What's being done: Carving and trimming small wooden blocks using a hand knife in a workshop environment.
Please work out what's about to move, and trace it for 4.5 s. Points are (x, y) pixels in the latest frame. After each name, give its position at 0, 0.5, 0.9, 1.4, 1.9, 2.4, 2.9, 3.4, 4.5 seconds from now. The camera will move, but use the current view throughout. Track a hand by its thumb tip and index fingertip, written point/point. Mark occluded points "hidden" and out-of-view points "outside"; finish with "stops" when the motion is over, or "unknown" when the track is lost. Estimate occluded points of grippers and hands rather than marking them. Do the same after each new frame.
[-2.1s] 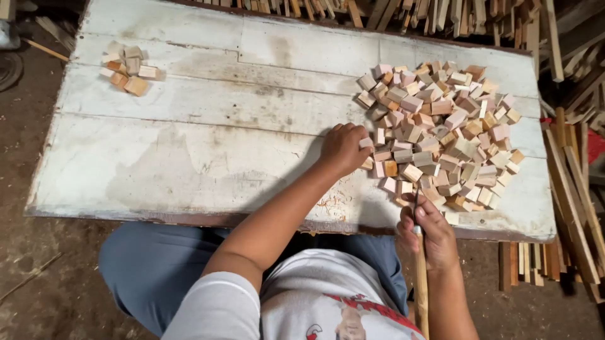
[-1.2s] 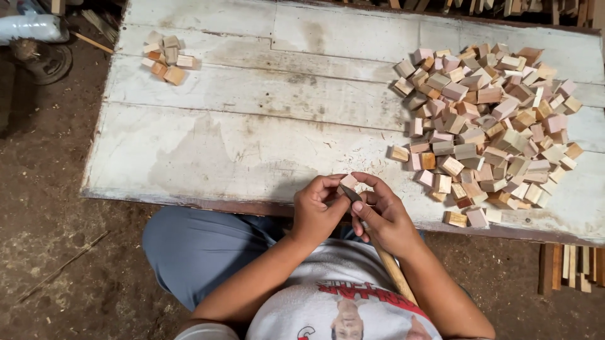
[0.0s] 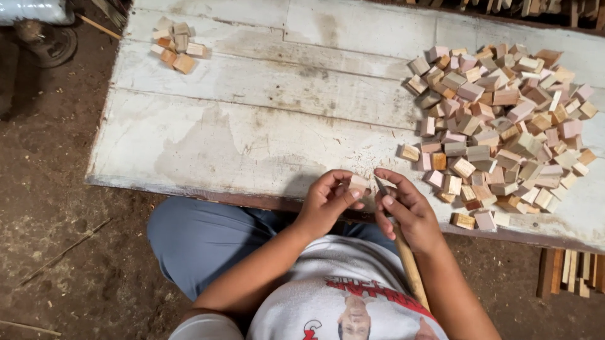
right hand: (386, 200)/(377, 173) (374, 208)/(364, 185) (370, 207)/(361, 183) (371, 205)/(364, 184) (375, 201)/(368, 180) (368, 205)/(360, 176) (366, 208)/(361, 178) (370, 207)/(363, 181) (369, 202)/(361, 182)

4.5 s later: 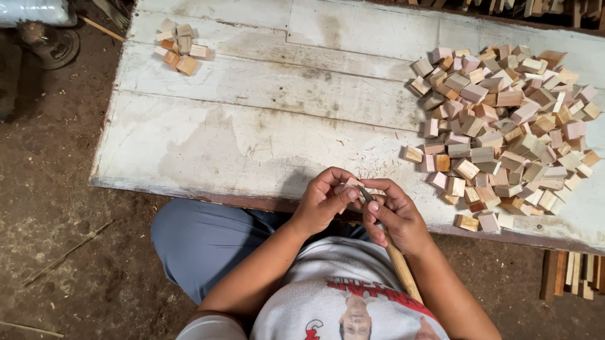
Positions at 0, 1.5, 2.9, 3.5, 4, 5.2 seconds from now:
left hand: (357, 191)/(355, 179) (356, 191)/(357, 172) (348, 183)/(346, 161) (358, 193)/(359, 179) (353, 192)/(348, 185) (348, 193)/(343, 185)
right hand: (372, 205)/(363, 185) (382, 192)/(371, 175) (376, 199)/(369, 177) (369, 197)/(364, 173) (362, 202)/(361, 172) (381, 193)/(372, 174)

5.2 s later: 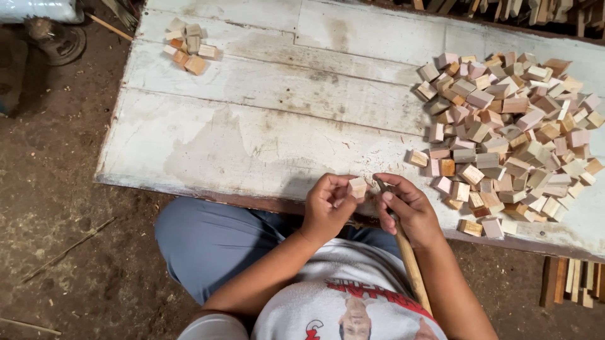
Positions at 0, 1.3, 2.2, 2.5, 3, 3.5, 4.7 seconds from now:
carving knife with long wooden handle: (406, 252) (399, 253) (398, 239) (396, 241) (393, 240) (391, 233) (428, 233)
small pale pink wooden block: (357, 187) (356, 177) (359, 159) (357, 159) (354, 161) (350, 164) (362, 160)
left hand: (353, 195)/(349, 187) (358, 182)/(353, 169) (360, 165)/(355, 152) (358, 165)/(354, 152) (354, 167)/(349, 154) (354, 169)/(347, 156) (362, 166)/(358, 152)
right hand: (387, 196)/(377, 177) (368, 197)/(361, 175) (372, 180)/(366, 157) (369, 182)/(362, 157) (366, 184)/(359, 159) (367, 181)/(358, 162) (422, 162)/(420, 142)

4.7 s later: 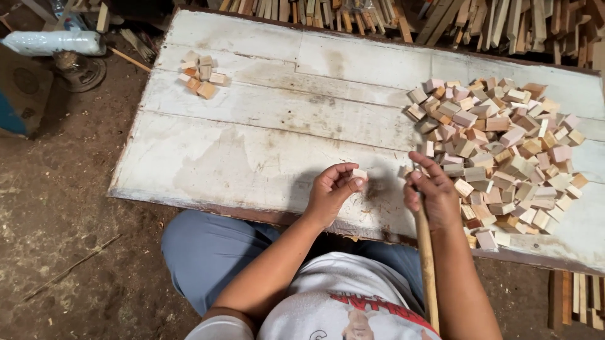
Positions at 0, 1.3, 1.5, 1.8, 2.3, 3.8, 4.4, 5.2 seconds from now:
carving knife with long wooden handle: (424, 246) (470, 297) (475, 304) (467, 306) (466, 305) (397, 258) (399, 261) (404, 257)
small pale pink wooden block: (359, 176) (437, 211) (454, 220) (457, 215) (456, 214) (358, 188) (356, 190) (364, 197)
left hand: (360, 181)/(356, 168) (439, 218)/(438, 204) (455, 225)/(452, 209) (460, 218)/(456, 205) (455, 217)/(455, 203) (360, 193)/(358, 180) (355, 196)/(353, 186) (364, 202)/(363, 186)
right hand: (416, 177)/(414, 158) (483, 227)/(477, 209) (489, 232)/(484, 211) (471, 235)/(469, 215) (467, 235)/(467, 217) (370, 210)/(363, 184) (370, 208)/(361, 185) (381, 204)/(372, 188)

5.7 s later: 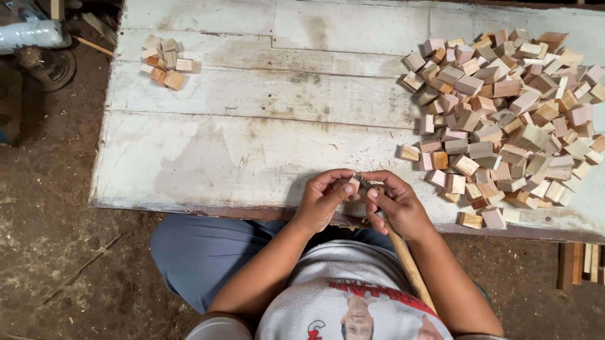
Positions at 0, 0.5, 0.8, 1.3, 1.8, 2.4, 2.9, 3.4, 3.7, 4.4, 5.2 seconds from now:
carving knife with long wooden handle: (400, 248) (400, 254) (397, 252) (393, 250) (393, 252) (395, 250) (395, 248) (394, 248) (393, 251) (394, 231) (265, 122)
small pale pink wooden block: (354, 184) (352, 189) (338, 183) (342, 180) (345, 181) (347, 179) (346, 183) (347, 178) (350, 178) (341, 179) (180, 80)
left hand: (354, 185)/(353, 172) (353, 191)/(355, 178) (342, 177)/(344, 175) (347, 184)/(349, 167) (349, 188)/(345, 177) (348, 187)/(345, 173) (352, 191)/(348, 176) (350, 187)/(347, 167) (348, 189)/(345, 170) (341, 185)/(340, 166) (193, 87)/(177, 87)
right hand: (372, 193)/(361, 178) (369, 197)/(358, 176) (371, 197)/(361, 174) (368, 201)/(358, 174) (362, 203)/(352, 180) (364, 199)/(353, 175) (367, 194)/(358, 179) (367, 195)/(358, 172) (361, 199)/(352, 174) (366, 173)/(357, 157) (195, 61)/(204, 50)

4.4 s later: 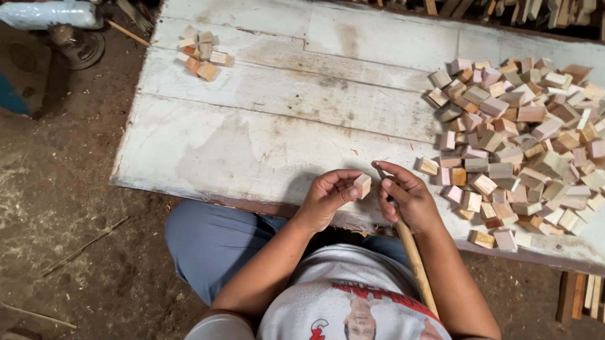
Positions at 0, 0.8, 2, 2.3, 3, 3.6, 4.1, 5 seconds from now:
carving knife with long wooden handle: (408, 242) (287, 123) (459, 271) (460, 270) (426, 268) (416, 276) (414, 274) (400, 284)
small pale pink wooden block: (362, 185) (214, 73) stops
small cream and tan wooden block: (427, 166) (427, 166) (421, 163) (423, 156) (384, 200) (381, 198) (377, 198) (360, 211)
left hand: (360, 191)/(361, 173) (223, 81)/(207, 79) (417, 171)/(415, 159) (414, 165)/(421, 146) (390, 207)/(389, 190) (379, 205)/(380, 192) (378, 208)/(374, 196) (360, 220)/(363, 203)
right hand: (386, 183)/(378, 165) (227, 56)/(236, 47) (447, 202)/(443, 183) (453, 208)/(448, 188) (407, 215)/(402, 191) (386, 219)/(382, 192) (388, 218)/(383, 194) (373, 232)/(366, 209)

